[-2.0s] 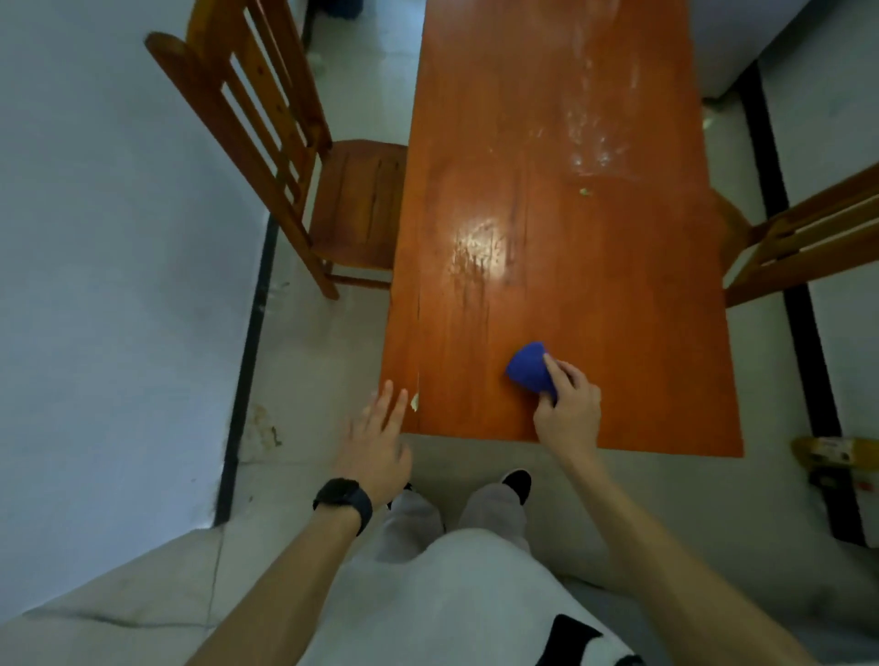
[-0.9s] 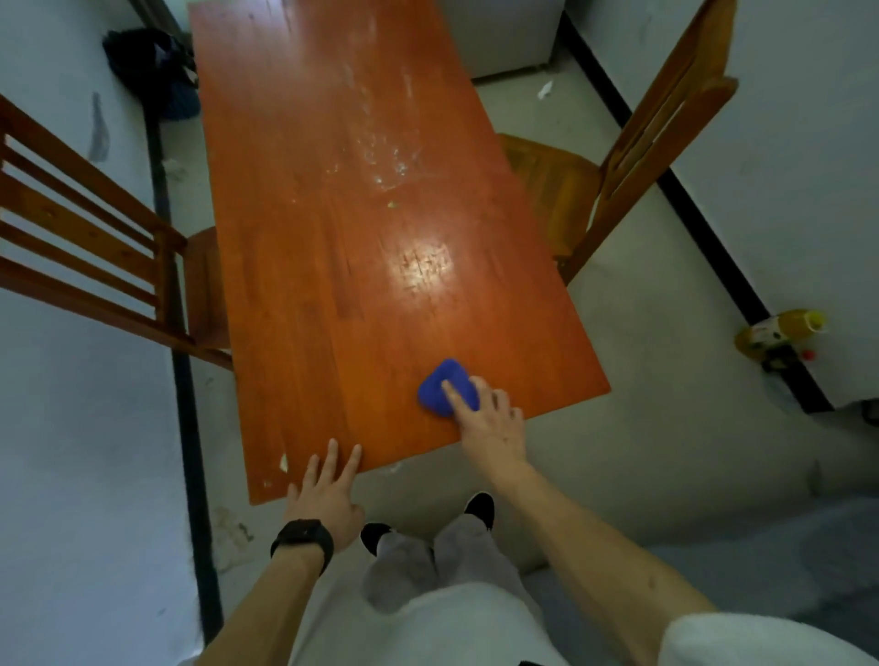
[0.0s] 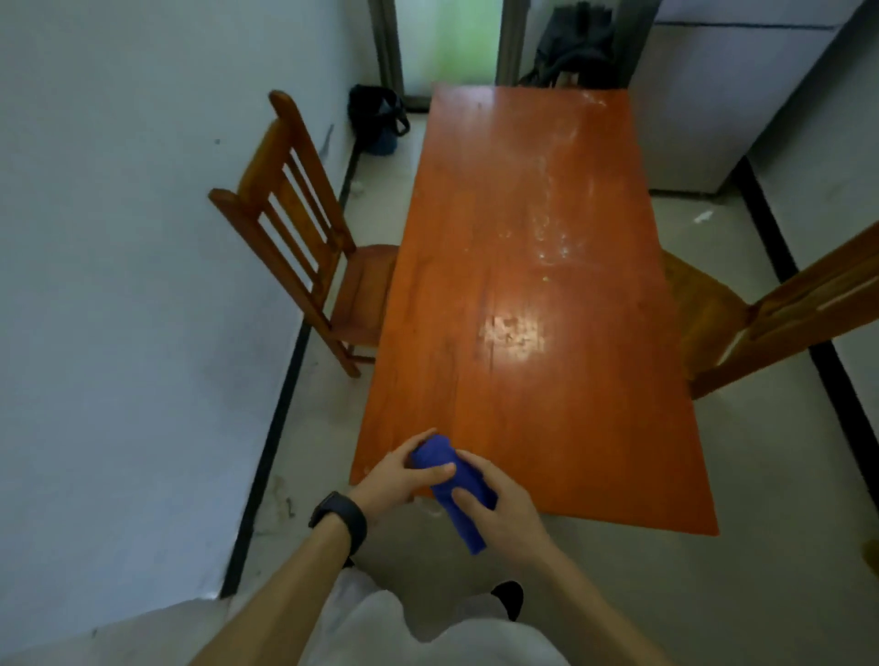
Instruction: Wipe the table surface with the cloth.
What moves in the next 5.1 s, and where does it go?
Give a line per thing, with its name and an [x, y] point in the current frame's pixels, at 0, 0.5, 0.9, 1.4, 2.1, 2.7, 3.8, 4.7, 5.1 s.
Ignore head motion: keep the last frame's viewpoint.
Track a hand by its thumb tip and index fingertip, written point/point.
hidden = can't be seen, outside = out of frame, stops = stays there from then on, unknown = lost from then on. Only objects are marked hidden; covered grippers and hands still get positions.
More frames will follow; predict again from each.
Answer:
blue cloth: [455, 483] [270, 421] [279, 366] [632, 484] outside outside outside [737, 141] [661, 287]
left hand: [455, 458]/[441, 429] [265, 395]/[274, 392] [270, 328]/[280, 329] [647, 446]/[635, 435] outside outside [859, 94]/[832, 99] [735, 130]/[725, 153] [670, 278]/[666, 303]
right hand: [454, 488]/[456, 450] [259, 413]/[267, 405] [319, 418]/[318, 445] [625, 484]/[654, 448] outside outside outside [746, 112]/[732, 112] [661, 173]/[626, 172]

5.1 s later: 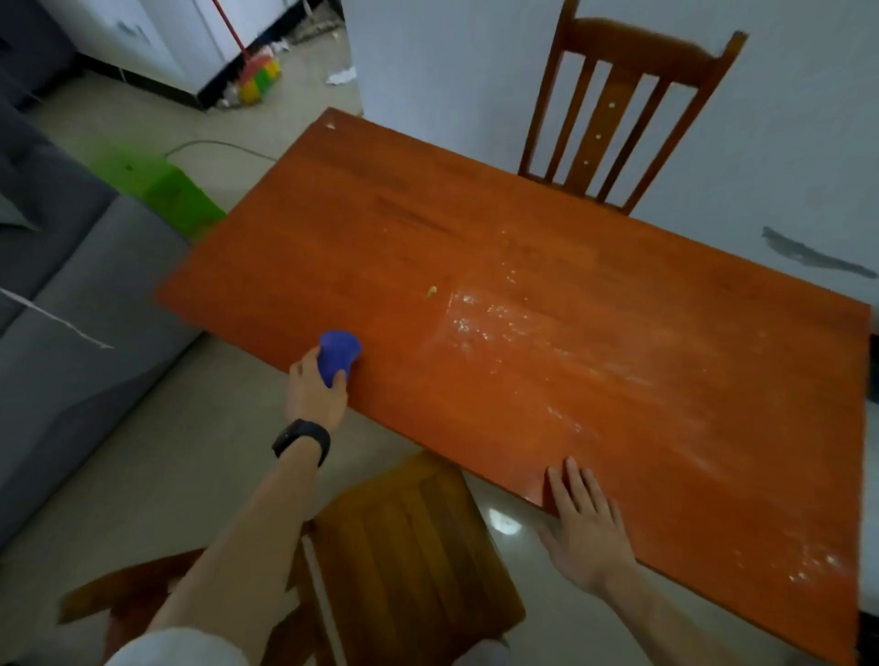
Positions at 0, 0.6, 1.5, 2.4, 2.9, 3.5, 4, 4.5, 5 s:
blue cloth: [336, 356] [469, 382] [411, 281] [477, 290] [504, 266] [596, 356] [437, 368] [510, 392] [626, 467]
left hand: [340, 371]/[316, 349] [450, 388]/[450, 360] [400, 290]/[390, 268] [471, 307]/[467, 286] [488, 274]/[490, 253] [569, 372]/[592, 347] [427, 392]/[426, 363] [495, 415]/[492, 382] [622, 488]/[608, 458]
right hand: [536, 515]/[555, 460] [566, 513]/[582, 468] [596, 544]/[603, 472] [595, 514]/[602, 480] [595, 518]/[602, 483] [596, 514]/[603, 476] [593, 511]/[603, 472] [645, 527]/[655, 496] [659, 492]/[662, 480]

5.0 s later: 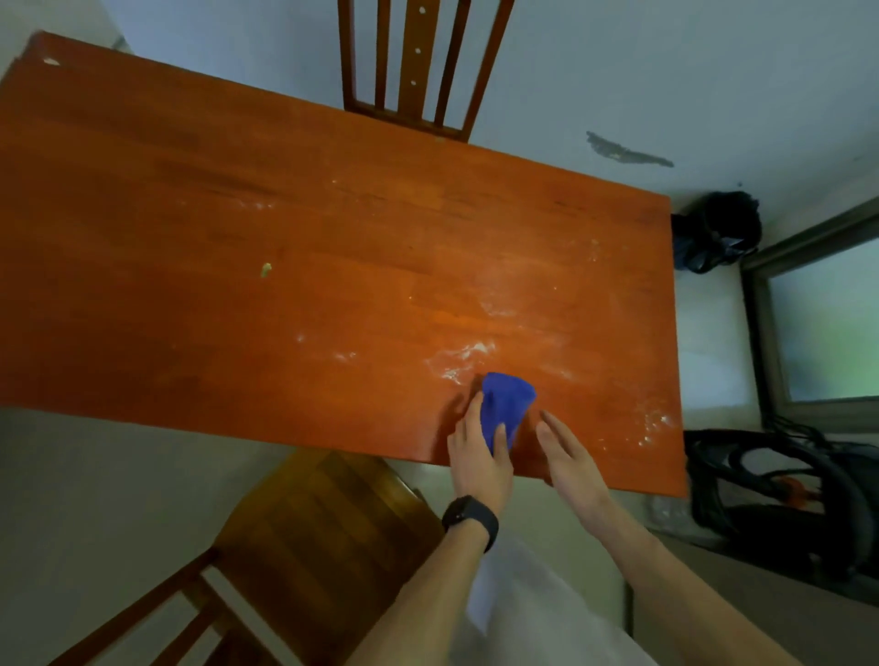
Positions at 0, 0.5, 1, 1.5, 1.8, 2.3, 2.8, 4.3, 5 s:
blue cloth: [504, 405] [410, 354] [524, 336] [589, 353] [449, 395] [525, 403] [663, 413] [642, 315] [656, 318]
left hand: [504, 427]/[488, 401] [350, 392]/[325, 358] [350, 392]/[323, 358] [350, 388]/[325, 356] [354, 390]/[332, 356] [508, 432]/[491, 391] [512, 428]/[495, 389] [469, 409]/[432, 389] [629, 383]/[597, 365]
right hand: [534, 421]/[536, 406] [410, 381]/[422, 339] [508, 363]/[535, 334] [572, 376]/[599, 347] [472, 436]/[462, 388] [536, 439]/[538, 390] [659, 447]/[683, 407] [650, 350]/[656, 308] [680, 351]/[665, 311]

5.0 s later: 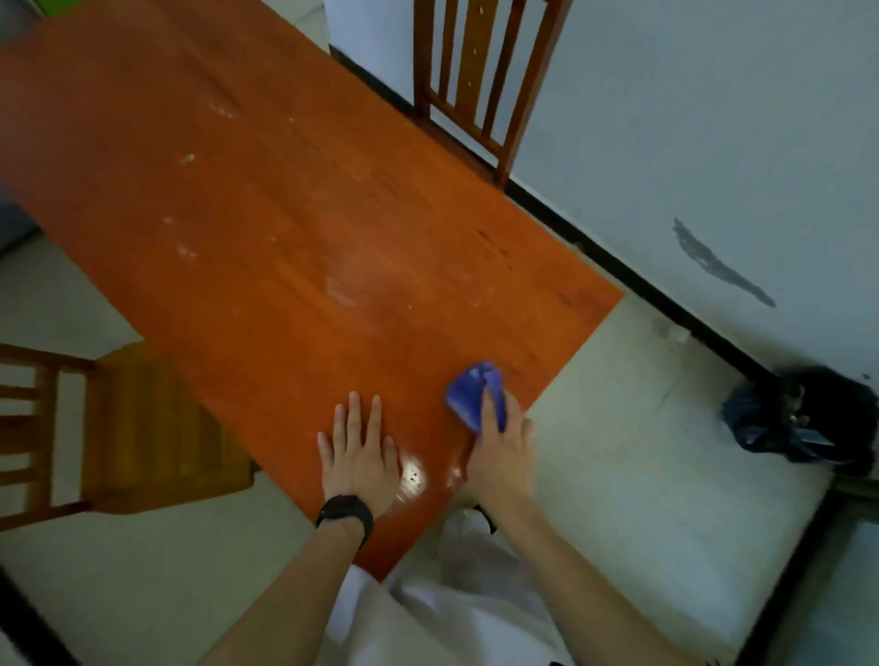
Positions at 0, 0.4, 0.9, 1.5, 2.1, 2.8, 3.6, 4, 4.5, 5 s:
blue cloth: [477, 395] [573, 356] [480, 409] [424, 397] [464, 346] [567, 309] [580, 281] [440, 419] [476, 295] [299, 451]
left hand: [387, 433]/[370, 394] [402, 442]/[382, 406] [401, 435]/[378, 405] [388, 416]/[356, 398] [388, 414]/[355, 395] [531, 353]/[495, 341] [495, 405]/[454, 397] [406, 483]/[363, 475] [380, 493]/[335, 489] [334, 535]/[300, 525]
right hand: [479, 445]/[490, 394] [580, 398]/[590, 343] [519, 453]/[487, 404] [472, 417]/[428, 404] [505, 371]/[464, 337] [611, 341]/[569, 306] [616, 319]/[580, 277] [497, 437]/[440, 412] [497, 326]/[476, 284] [346, 436]/[302, 439]

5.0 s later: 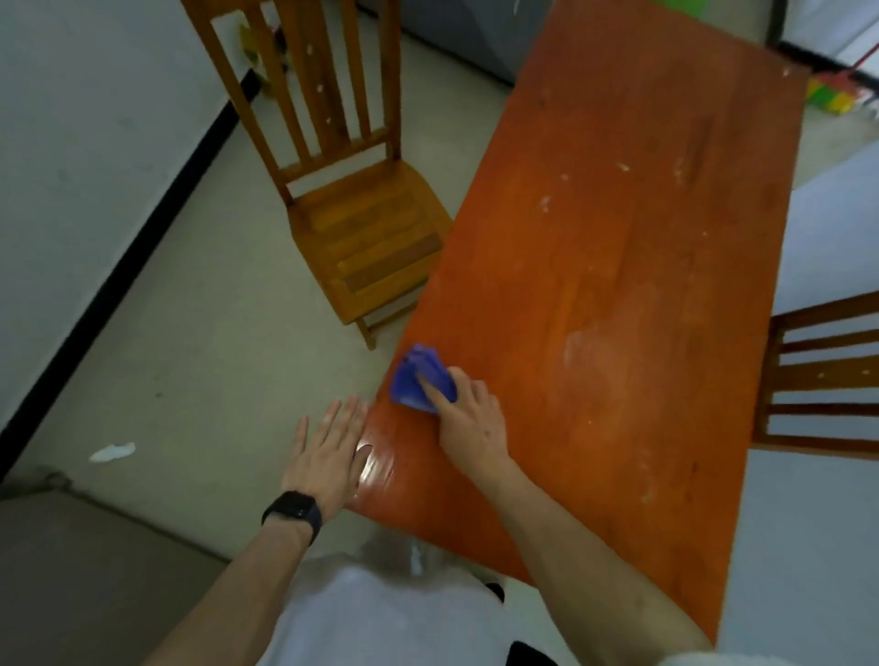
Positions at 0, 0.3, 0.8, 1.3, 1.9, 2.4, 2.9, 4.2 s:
blue cloth: [422, 380] [548, 369] [673, 427] [611, 437] [619, 477] [638, 508] [650, 508] [648, 419]
left hand: [360, 444]/[355, 405] [375, 460]/[379, 406] [431, 447]/[432, 403] [507, 443]/[507, 401] [533, 452]/[515, 405] [601, 487]/[601, 444] [601, 488]/[604, 447] [569, 410]/[564, 374]
right hand: [450, 418]/[432, 378] [535, 402]/[556, 365] [662, 456]/[691, 423] [605, 478]/[625, 434] [604, 526]/[632, 475] [627, 562]/[654, 502] [638, 547]/[668, 494] [658, 455]/[668, 409]

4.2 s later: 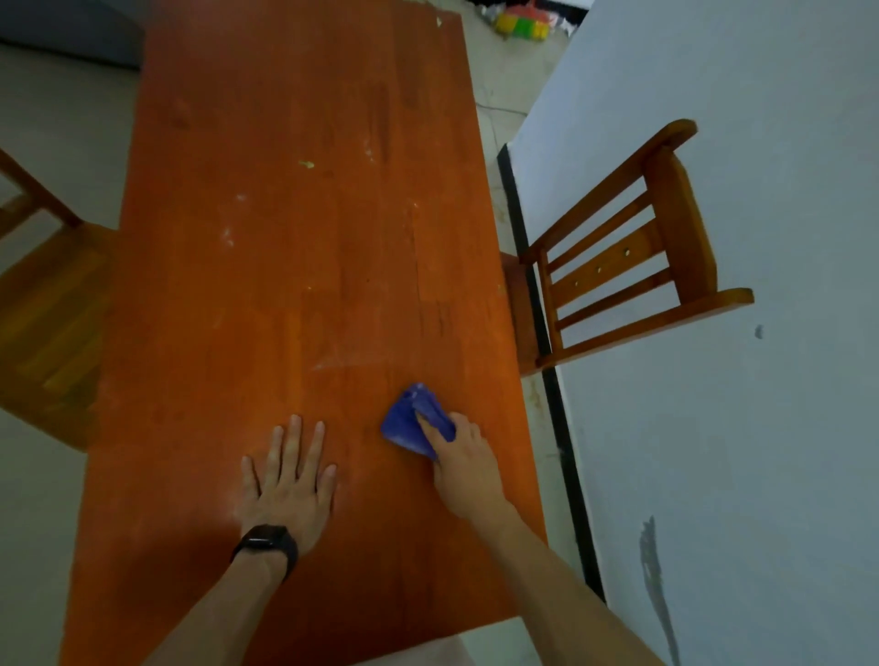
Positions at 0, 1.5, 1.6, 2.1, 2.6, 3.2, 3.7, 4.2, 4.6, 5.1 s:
blue cloth: [418, 422] [373, 357] [477, 367] [437, 438] [583, 455] [575, 446] [504, 333] [422, 96] [423, 245] [360, 244]
left hand: [324, 462]/[311, 423] [236, 444]/[196, 406] [233, 445]/[194, 407] [393, 455]/[386, 412] [528, 491]/[492, 458] [603, 441]/[552, 432] [498, 342]/[467, 344] [410, 272]/[348, 277] [408, 271]/[344, 282] [403, 275]/[340, 283]
right hand: [441, 450]/[428, 404] [382, 394]/[387, 345] [468, 403]/[495, 361] [452, 473]/[453, 425] [590, 468]/[583, 433] [575, 464]/[557, 417] [513, 333]/[495, 303] [441, 102]/[427, 80] [449, 242]/[414, 232] [391, 219]/[358, 212]

